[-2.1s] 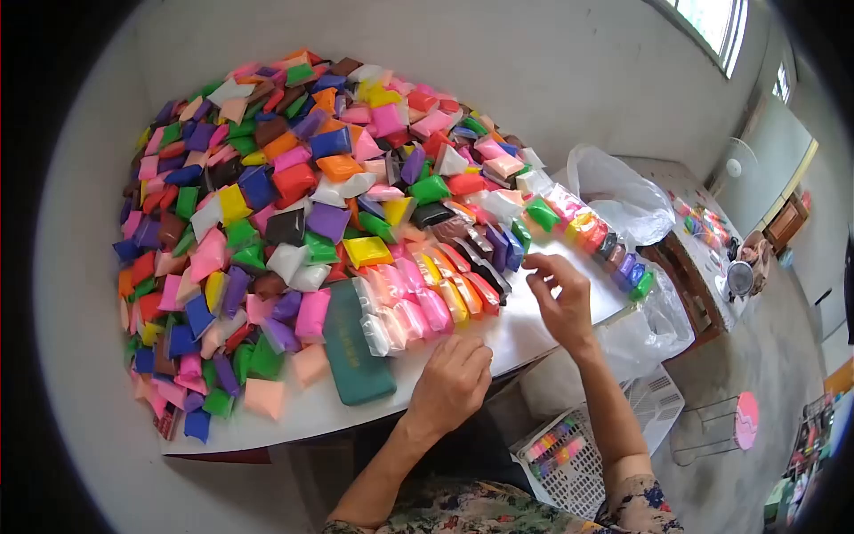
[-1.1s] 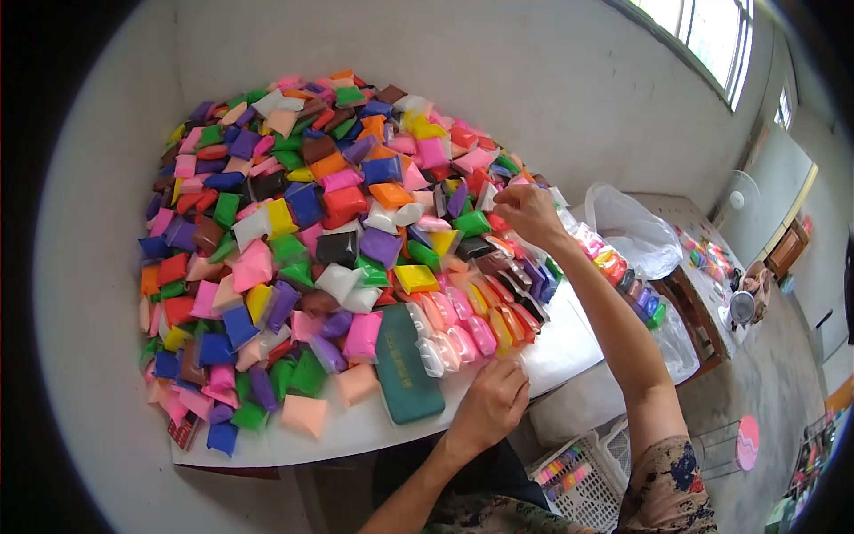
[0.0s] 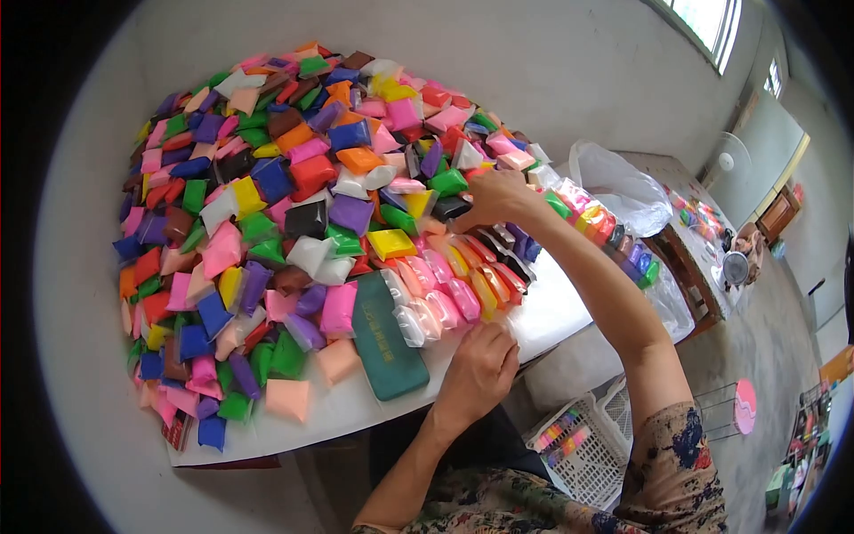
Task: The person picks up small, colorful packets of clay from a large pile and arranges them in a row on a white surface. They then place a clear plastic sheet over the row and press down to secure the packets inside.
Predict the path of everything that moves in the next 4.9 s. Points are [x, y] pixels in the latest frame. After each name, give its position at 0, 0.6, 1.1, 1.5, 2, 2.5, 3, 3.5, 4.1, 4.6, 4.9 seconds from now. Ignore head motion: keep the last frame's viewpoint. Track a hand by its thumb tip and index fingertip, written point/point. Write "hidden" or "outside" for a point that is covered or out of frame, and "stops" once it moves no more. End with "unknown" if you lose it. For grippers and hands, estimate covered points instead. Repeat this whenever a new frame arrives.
brown clay packet: hidden hidden hidden [495, 204] [546, 316] [546, 320] [547, 321] [550, 328] [540, 323] stops
left hand: [512, 352]/[510, 346] [514, 352]/[512, 345] [516, 352]/[514, 346] [513, 351]/[512, 345] [548, 348]/[550, 321] [549, 345]/[551, 324] [550, 345]/[550, 326] [550, 350]/[549, 328] [540, 345]/[540, 337] stops
right hand: [457, 232]/[483, 208] [454, 222]/[481, 202] [466, 191]/[485, 191] [512, 183]/[515, 183] [569, 300]/[557, 294] [577, 312]/[574, 306] [581, 315]/[579, 315] [564, 338]/[574, 324] [548, 344]/[554, 315] [566, 347]/[577, 340] [562, 342]/[572, 342]

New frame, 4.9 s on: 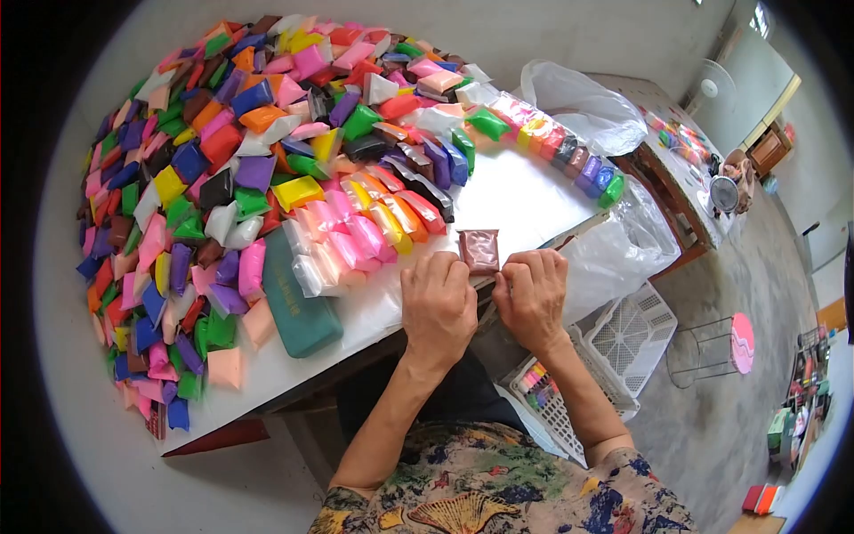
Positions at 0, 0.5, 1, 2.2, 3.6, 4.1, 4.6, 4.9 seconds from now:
brown clay packet: [479, 251] [488, 258] [467, 185] [451, 190] stops
purple clay packet: [343, 109] [343, 109] [343, 109] [343, 109] [474, 264] [476, 261] [465, 266] [471, 256]
left hand: [468, 282]/[466, 276] [468, 294]/[466, 283] [453, 291]/[453, 276] [449, 295]/[447, 284] [450, 281]/[442, 268] stops
right hand: [498, 275]/[507, 274] [500, 271]/[499, 262] [474, 197]/[484, 186] [460, 150]/[457, 143] [493, 261]/[457, 241] [492, 295]/[471, 251] [473, 289]/[457, 248] [498, 284]/[508, 259]

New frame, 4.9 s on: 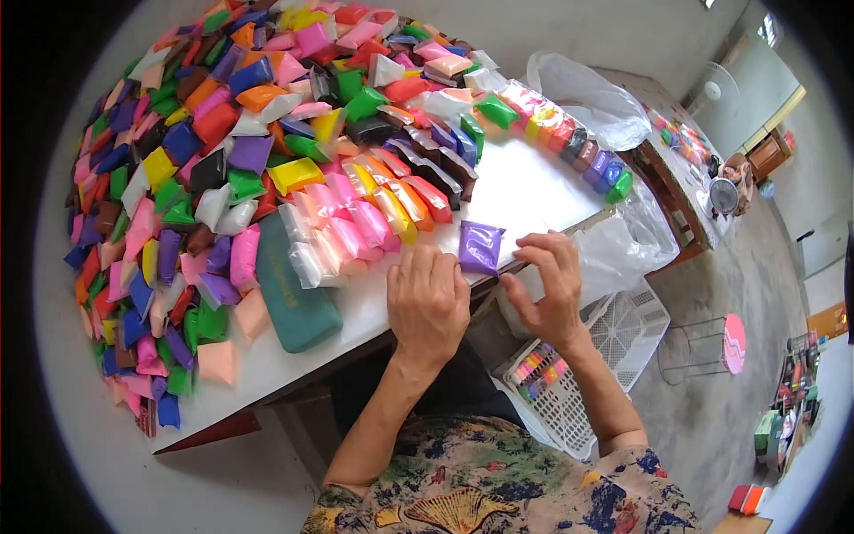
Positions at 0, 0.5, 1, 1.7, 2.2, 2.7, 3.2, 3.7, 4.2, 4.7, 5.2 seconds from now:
purple clay packet: [479, 247] [482, 245] [479, 245] [527, 180] [477, 173] [467, 170] stops
blue clay packet: [298, 128] [298, 128] [298, 128] [298, 128] [298, 128] [298, 128] [298, 128] [298, 128] [290, 114] [478, 186] [487, 247]
left hand: [453, 269]/[452, 265] [460, 274]/[458, 267] [465, 278]/[460, 268] [472, 258]/[473, 244] [476, 277]/[480, 261] [480, 285]/[481, 264] [473, 277]/[468, 270] [468, 277]/[464, 271] [469, 280]/[464, 275] [458, 290]/[456, 280] [460, 274]/[456, 258]
right hand: [506, 277]/[518, 252] [496, 274]/[504, 270] [485, 282]/[488, 244] [526, 201]/[527, 192] [490, 196]/[495, 181] [481, 192]/[483, 179] [504, 183]/[505, 170] [298, 120]/[310, 110] [300, 96]/[309, 92] [497, 146]/[498, 153] [500, 216]/[500, 206]

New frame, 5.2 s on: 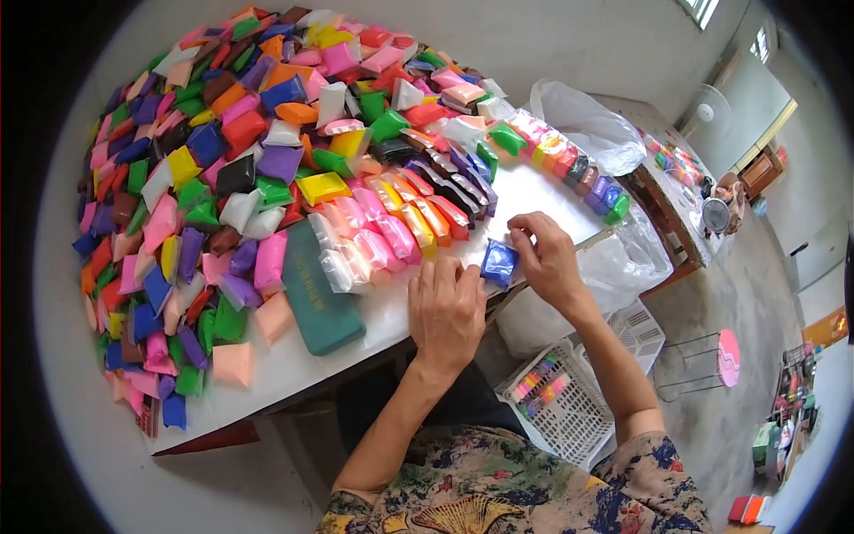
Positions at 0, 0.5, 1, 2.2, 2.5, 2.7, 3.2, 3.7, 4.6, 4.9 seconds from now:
blue clay packet: [499, 263] [491, 272] [493, 271] [497, 261] [532, 264] [547, 252] [502, 196] stops
left hand: [477, 286]/[474, 271] [473, 288]/[472, 274] [468, 282]/[471, 272] [483, 294]/[480, 281] [512, 301]/[515, 290] [529, 300]/[536, 282] [484, 296]/[490, 275] [486, 295]/[489, 277] [485, 286]/[482, 277] [485, 287]/[482, 279]
right hand: [512, 235]/[512, 225] [489, 296]/[489, 251] [497, 299]/[488, 250] [513, 293]/[522, 286] [524, 284]/[527, 268] [536, 269]/[525, 262] [508, 220]/[496, 187] [507, 217]/[502, 198] [408, 119]/[419, 119] [381, 134]/[401, 125]

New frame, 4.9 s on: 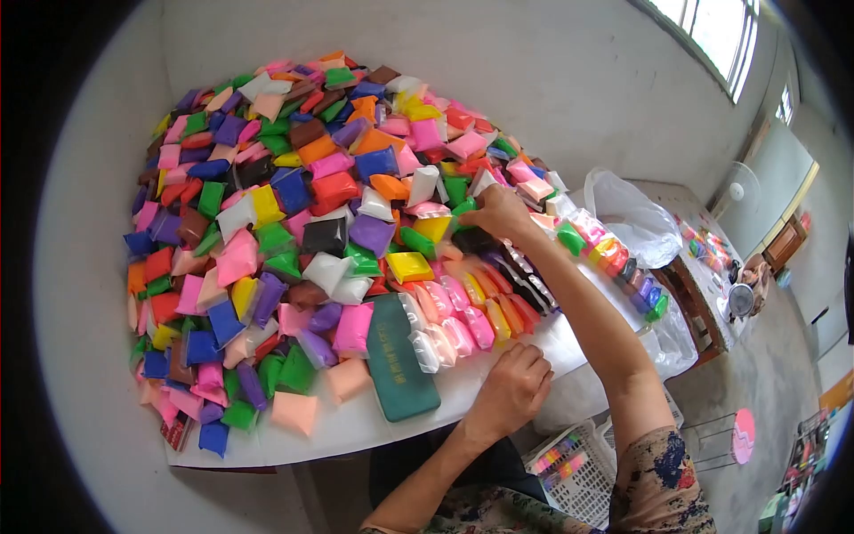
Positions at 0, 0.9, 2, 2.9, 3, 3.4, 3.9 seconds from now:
green clay packet: [464, 211] [580, 356] [571, 355] [572, 353] [572, 352] [568, 349] [579, 359]
left hand: [546, 377]/[545, 371] [544, 384]/[546, 375] [555, 375]/[554, 366] [555, 375]/[554, 372] [551, 375]/[553, 370] [555, 375]/[552, 376] [562, 386]/[564, 372]
right hand: [462, 221]/[479, 214] [580, 344]/[578, 340] [560, 381]/[579, 338] [575, 376]/[585, 372] [575, 375]/[583, 373] [580, 375]/[587, 370] [571, 361]/[592, 339]

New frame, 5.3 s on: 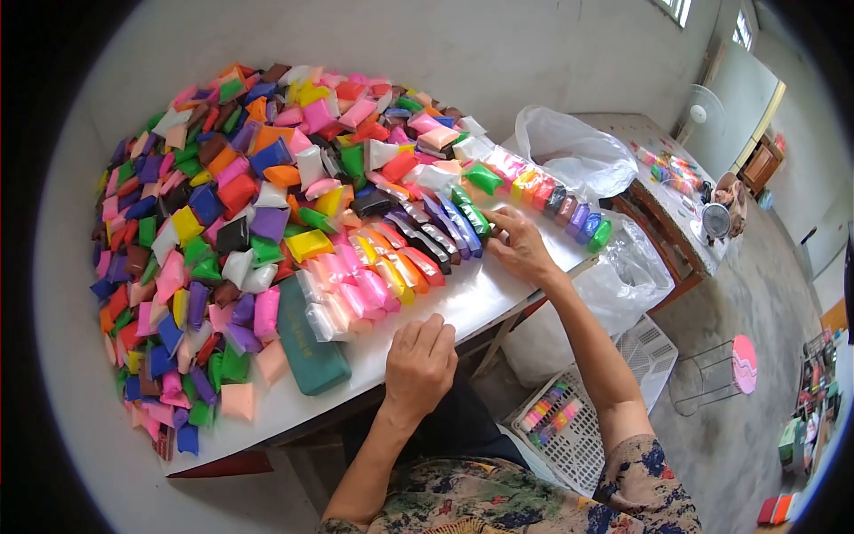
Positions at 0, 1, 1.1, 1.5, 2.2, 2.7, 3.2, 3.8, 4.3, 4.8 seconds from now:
clear plastic sleeve: hidden hidden hidden hidden [604, 265] [602, 259] [625, 257] [706, 265] [578, 363] [530, 392]
left hand: [448, 345]/[450, 327] [420, 378]/[420, 351] [420, 377]/[423, 350] [423, 376]/[423, 348] [423, 360]/[424, 343] [426, 358]/[423, 346] [428, 356]/[423, 346] [437, 368]/[429, 347] [531, 373]/[504, 306] [467, 349]/[482, 350]
right hand: [489, 243]/[477, 212] [511, 289]/[525, 255] [535, 310]/[547, 278] [665, 295]/[666, 288] [608, 292]/[610, 286] [590, 273]/[594, 271] [631, 262]/[633, 261] [710, 328]/[713, 325] [650, 384]/[647, 385] [608, 390]/[603, 404]

